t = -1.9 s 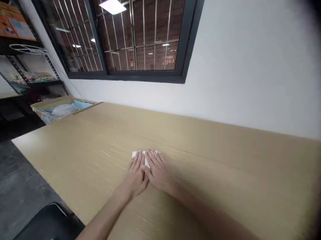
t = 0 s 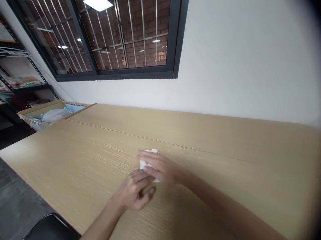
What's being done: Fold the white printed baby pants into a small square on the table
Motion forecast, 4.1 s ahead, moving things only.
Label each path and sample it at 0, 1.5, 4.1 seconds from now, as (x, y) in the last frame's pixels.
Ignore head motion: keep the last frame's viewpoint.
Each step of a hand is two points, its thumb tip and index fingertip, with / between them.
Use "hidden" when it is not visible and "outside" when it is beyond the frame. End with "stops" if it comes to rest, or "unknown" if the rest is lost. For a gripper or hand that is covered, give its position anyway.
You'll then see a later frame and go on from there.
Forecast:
white printed baby pants: (150, 166) (151, 166) (129, 229)
left hand: (151, 189)/(156, 184) (144, 166)/(141, 171) (54, 178)/(58, 170)
right hand: (146, 168)/(138, 157) (156, 155)/(153, 150) (176, 173)/(169, 160)

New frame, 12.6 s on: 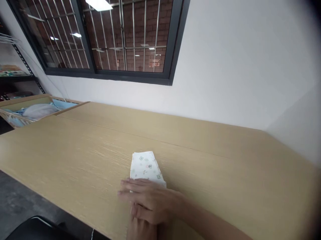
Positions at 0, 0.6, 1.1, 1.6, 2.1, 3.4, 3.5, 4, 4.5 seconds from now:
white printed baby pants: (147, 175) (145, 178) (145, 175) (144, 165) (145, 160) (144, 159) (145, 158) (149, 165) (148, 166)
left hand: (154, 214)/(155, 199) (157, 216)/(154, 192) (136, 200)/(140, 193) (135, 181)/(135, 174) (133, 160)/(129, 152) (143, 169)/(136, 153) (138, 166)/(137, 153) (142, 168)/(139, 161) (149, 183)/(153, 180)
right hand: (133, 212)/(120, 194) (138, 168)/(132, 157) (154, 194)/(148, 178) (156, 166)/(154, 170) (153, 150)/(152, 149) (152, 165)/(145, 153) (155, 161)/(147, 151) (153, 150)/(153, 145) (147, 162)/(139, 154)

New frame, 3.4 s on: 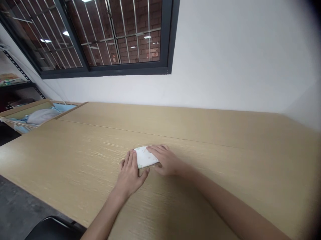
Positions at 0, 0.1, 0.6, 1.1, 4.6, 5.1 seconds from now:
white printed baby pants: (145, 157) (146, 156) (150, 163) (150, 165) outside (138, 197)
left hand: (145, 168)/(136, 151) (140, 165)/(137, 151) (144, 167)/(140, 160) (151, 184)/(156, 180) unknown
right hand: (155, 163)/(146, 150) (158, 158)/(148, 149) (154, 147)/(154, 141) (147, 161)/(138, 153) outside (158, 150)/(153, 149)

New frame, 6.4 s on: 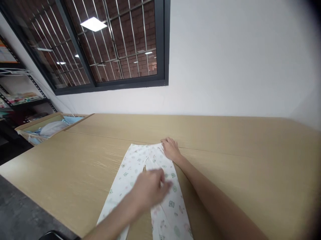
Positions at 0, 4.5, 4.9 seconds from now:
white printed baby pants: (148, 179) hidden (141, 207)

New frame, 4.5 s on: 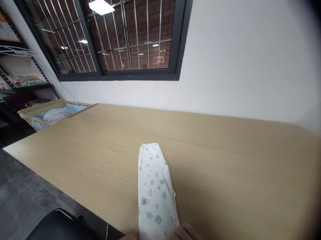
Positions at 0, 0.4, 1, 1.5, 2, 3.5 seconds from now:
white printed baby pants: hidden (158, 191) (155, 173) (155, 170) (156, 175) (153, 156)

